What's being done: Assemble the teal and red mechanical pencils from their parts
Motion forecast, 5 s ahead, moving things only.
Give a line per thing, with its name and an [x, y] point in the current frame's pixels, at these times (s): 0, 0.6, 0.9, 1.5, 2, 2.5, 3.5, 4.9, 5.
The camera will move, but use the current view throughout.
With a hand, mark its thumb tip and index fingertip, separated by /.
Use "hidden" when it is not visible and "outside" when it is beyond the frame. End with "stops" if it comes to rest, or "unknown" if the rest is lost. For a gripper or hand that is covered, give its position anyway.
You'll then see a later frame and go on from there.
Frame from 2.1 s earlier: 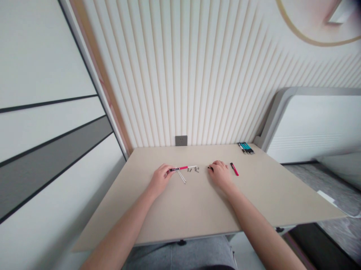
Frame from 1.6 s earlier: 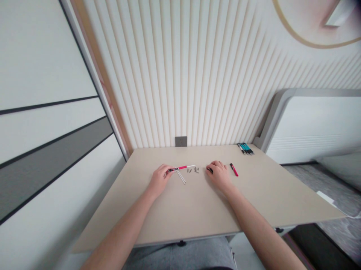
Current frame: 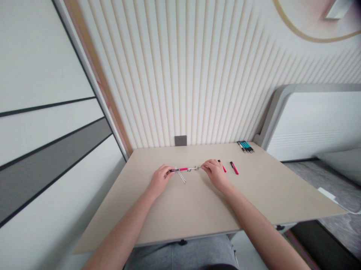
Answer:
black pencil grip: hidden hidden hidden [211, 169] [209, 170] [207, 171] [199, 170] [194, 173] [194, 173]
right hand: [203, 167]/[202, 169] [201, 169]/[199, 170] [200, 170]/[198, 169] [211, 171]/[211, 170] [210, 172]/[209, 171] [208, 173]/[207, 172] [200, 172]/[197, 170] [198, 171]/[198, 180] [199, 170]/[198, 180]

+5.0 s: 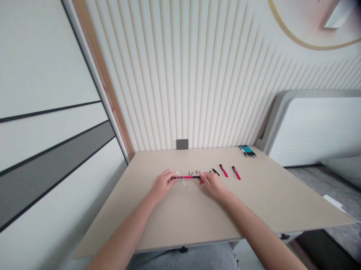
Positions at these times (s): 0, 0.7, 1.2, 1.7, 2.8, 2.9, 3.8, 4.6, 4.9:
right hand: [201, 173]/[200, 183] [199, 177]/[197, 175] [198, 179]/[197, 179] [203, 172]/[200, 169] [202, 175]/[199, 174] [201, 175]/[199, 174] [201, 174]/[199, 174] [201, 175]/[198, 177] [202, 174]/[201, 182]

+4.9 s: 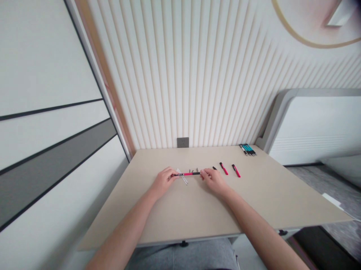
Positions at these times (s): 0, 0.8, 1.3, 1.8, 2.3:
red pencil barrel: [183, 174] [188, 177] [186, 170] [188, 167] [189, 167]
black pencil grip: [196, 173] [199, 173] [198, 169] [200, 168] [201, 167]
left hand: [178, 176]/[179, 176] [179, 179]/[182, 179] [175, 170]/[176, 170] [179, 177]/[178, 163] [179, 179]/[179, 165]
right hand: [202, 171]/[201, 179] [200, 174]/[198, 174] [199, 171]/[198, 171] [200, 171]/[198, 170] [202, 169]/[200, 168]

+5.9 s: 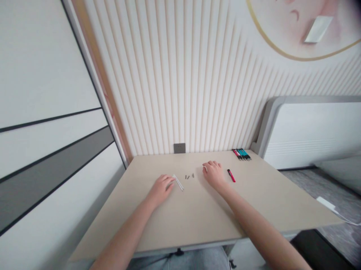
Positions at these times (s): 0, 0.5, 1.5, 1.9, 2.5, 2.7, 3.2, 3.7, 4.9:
red pencil barrel: [219, 173] [219, 173] [219, 173] [219, 173] [219, 173] [219, 173] [219, 172] [178, 186] [166, 175]
left hand: [174, 184]/[177, 181] [178, 193]/[183, 189] [177, 193]/[183, 189] [178, 193]/[183, 189] [177, 193]/[182, 187] [177, 193]/[182, 187] [177, 193]/[182, 188] [177, 190]/[179, 186] [162, 178]/[164, 177]
right hand: [205, 168]/[203, 167] [203, 175]/[201, 175] [209, 174]/[207, 175] [207, 176]/[207, 177] [200, 176]/[198, 174] [203, 177]/[202, 176] [221, 173]/[220, 173] [185, 189]/[179, 186] [180, 176]/[179, 177]

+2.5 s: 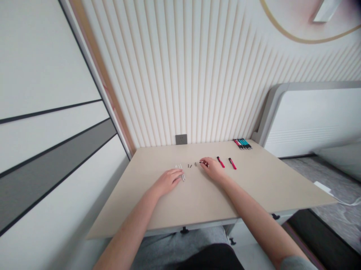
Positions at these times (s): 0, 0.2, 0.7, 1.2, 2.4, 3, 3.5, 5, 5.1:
red pencil barrel: [221, 162] [221, 162] [220, 159] [181, 173] [169, 164] [175, 166] [169, 160] [176, 168] [175, 168]
white lead tube: [183, 172] [183, 172] [183, 172] [183, 172] [183, 172] [183, 172] [183, 172] [191, 166] [190, 167]
left hand: [180, 179]/[185, 174] [180, 179]/[185, 174] [180, 179]/[185, 175] [180, 176]/[182, 173] [165, 167]/[167, 165] [171, 169]/[173, 167] [168, 165]/[169, 162] [171, 170]/[173, 169] [172, 170]/[173, 169]
right hand: [202, 164]/[200, 162] [205, 165]/[204, 164] [222, 161]/[221, 161] [187, 175]/[181, 173] [182, 164]/[182, 166] [186, 165]/[185, 166] [186, 170]/[183, 168] [193, 171]/[193, 172] [194, 170]/[194, 172]

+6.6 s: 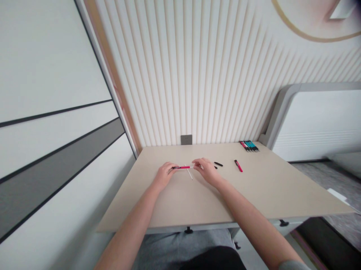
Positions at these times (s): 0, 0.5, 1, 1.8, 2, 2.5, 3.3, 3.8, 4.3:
red pencil barrel: [181, 167] [180, 166] [174, 161] [177, 164] [181, 167] [181, 168] [178, 164] stops
left hand: [177, 169]/[179, 168] [176, 168]/[178, 167] [171, 164]/[172, 162] [174, 166]/[176, 165] [177, 168]/[179, 168] [178, 170]/[180, 169] [175, 167]/[177, 166] stops
right hand: [195, 167]/[192, 164] [193, 167]/[191, 166] [199, 166]/[197, 167] [196, 165]/[194, 167] [194, 167]/[191, 163] [193, 167]/[191, 164] [201, 167]/[198, 164] [199, 166]/[197, 165] [200, 159]/[199, 156]

